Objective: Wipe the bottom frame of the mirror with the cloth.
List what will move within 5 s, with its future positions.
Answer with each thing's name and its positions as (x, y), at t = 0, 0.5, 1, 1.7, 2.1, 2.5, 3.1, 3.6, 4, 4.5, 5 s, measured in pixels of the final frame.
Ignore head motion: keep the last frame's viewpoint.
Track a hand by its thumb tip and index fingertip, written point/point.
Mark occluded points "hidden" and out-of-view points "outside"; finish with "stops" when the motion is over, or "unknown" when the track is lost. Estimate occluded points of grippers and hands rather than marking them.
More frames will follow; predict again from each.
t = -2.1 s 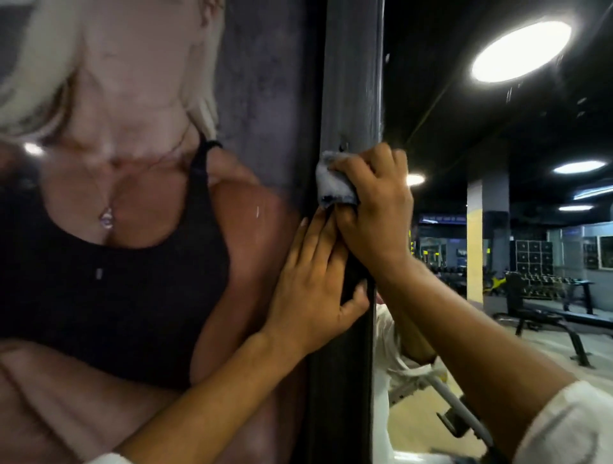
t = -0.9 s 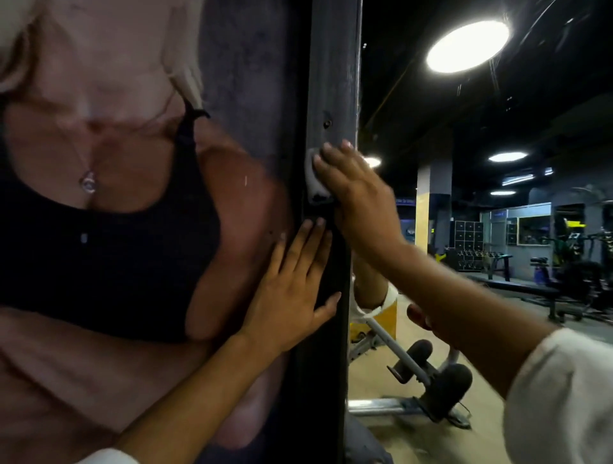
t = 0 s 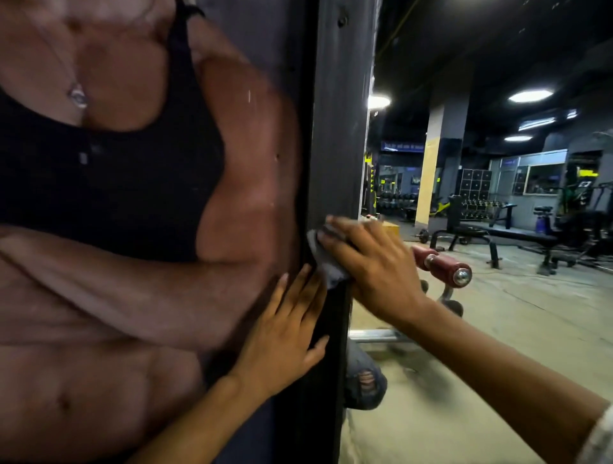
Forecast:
small grey cloth: (327, 256) (328, 311) (326, 348) (323, 381) (327, 419) (326, 376) (316, 383) outside outside outside outside
left hand: (321, 334)/(317, 278) (310, 396)/(318, 339) (307, 436)/(315, 374) (311, 461)/(318, 403) outside/(315, 440) outside/(314, 457) outside outside outside outside outside
right hand: (340, 260)/(328, 229) (332, 325)/(324, 296) (328, 360)/(325, 332) (325, 394)/(322, 363) (326, 437)/(326, 403) (337, 374)/(334, 354) (327, 383)/(325, 360) outside outside outside outside

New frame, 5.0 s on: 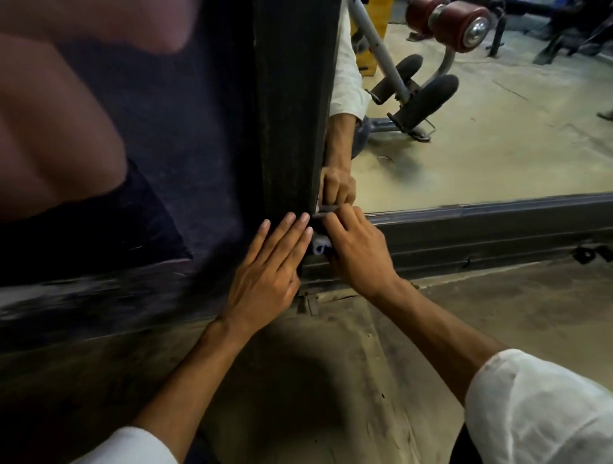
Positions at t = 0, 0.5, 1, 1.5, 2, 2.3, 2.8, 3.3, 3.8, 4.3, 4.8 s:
small grey cloth: (321, 241) (313, 245) (339, 230) (383, 235) (412, 224) (448, 220) (436, 215) (435, 222) (440, 224) (436, 223) (464, 215)
left hand: (289, 261)/(303, 222) (275, 240)/(310, 214) (285, 239)/(311, 212) (304, 257)/(348, 226) (348, 251)/(378, 225) (352, 254)/(395, 224) (352, 254)/(392, 224) (355, 256)/(392, 227) (355, 256)/(391, 226) (355, 252)/(399, 229) (377, 245)/(421, 227)
right hand: (328, 249)/(325, 221) (299, 261)/(311, 244) (339, 240)/(345, 214) (369, 242)/(387, 232) (397, 231)/(412, 223) (430, 232)/(453, 218) (419, 214)/(445, 204) (422, 248)/(439, 216) (427, 245)/(449, 215) (445, 255)/(423, 226) (473, 233)/(470, 207)

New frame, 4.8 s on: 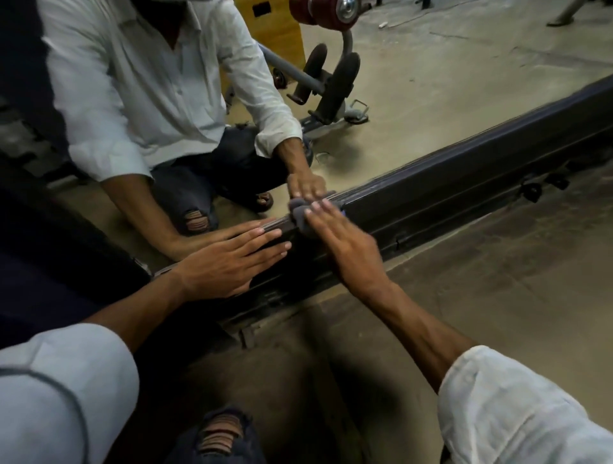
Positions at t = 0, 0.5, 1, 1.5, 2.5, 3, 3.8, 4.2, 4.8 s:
small grey cloth: (311, 217) (337, 228) (364, 199) (335, 209) (400, 175) (359, 222) (400, 180) (393, 182) (426, 162)
left hand: (253, 271)/(283, 241) (256, 270)/(283, 242) (251, 270)/(283, 239) (288, 256)/(318, 224) (319, 251)/(349, 215) (316, 247)/(350, 212) (345, 236)/(379, 202) (349, 232)/(384, 200) (350, 232)/(386, 201)
right hand: (330, 232)/(313, 208) (342, 240)/(340, 230) (366, 221)/(367, 198) (345, 227)/(342, 205) (405, 194)/(410, 170) (373, 233)/(370, 223) (407, 197)/(404, 179) (406, 196)/(401, 173) (432, 182)/(438, 156)

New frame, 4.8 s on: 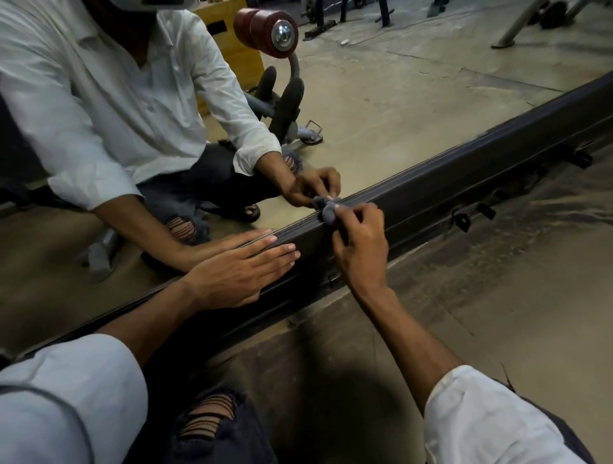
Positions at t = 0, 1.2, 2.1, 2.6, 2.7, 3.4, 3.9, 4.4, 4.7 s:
small grey cloth: (329, 212) (357, 220) (326, 231) (368, 197) (377, 188) (362, 199) (357, 208) (374, 208) (370, 219)
left hand: (261, 283)/(292, 252) (293, 261)/(315, 227) (288, 259)/(315, 225) (287, 264)/(314, 226) (287, 265)/(313, 225) (286, 265)/(312, 224) (296, 256)/(329, 219) (329, 243)/(358, 210) (329, 243)/(358, 209)
right hand: (337, 232)/(340, 206) (355, 233)/(363, 222) (340, 249)/(332, 226) (375, 215)/(378, 195) (386, 206)/(386, 187) (376, 212)/(366, 196) (370, 219)/(365, 203) (377, 220)/(383, 206) (375, 232)/(377, 219)

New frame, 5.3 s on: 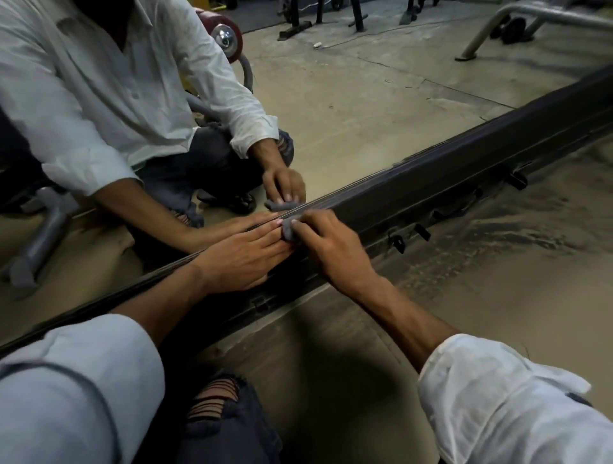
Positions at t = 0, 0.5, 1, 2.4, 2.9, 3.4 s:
small grey cloth: (289, 229) (306, 217) (310, 225) (395, 175) (394, 193) (379, 183)
left hand: (267, 263)/(296, 229) (271, 265)/(299, 233) (270, 265)/(298, 232) (310, 246)/(335, 216) unknown
right hand: (302, 242)/(296, 225) (319, 229)/(313, 214) (317, 235)/(319, 226) (396, 194)/(401, 181) (388, 205)/(395, 197) (378, 198)/(380, 181)

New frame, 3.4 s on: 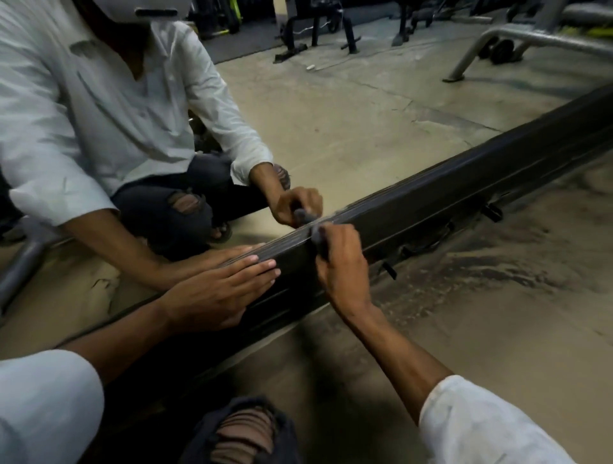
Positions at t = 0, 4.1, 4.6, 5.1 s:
small grey cloth: (318, 236) hidden hidden (403, 192)

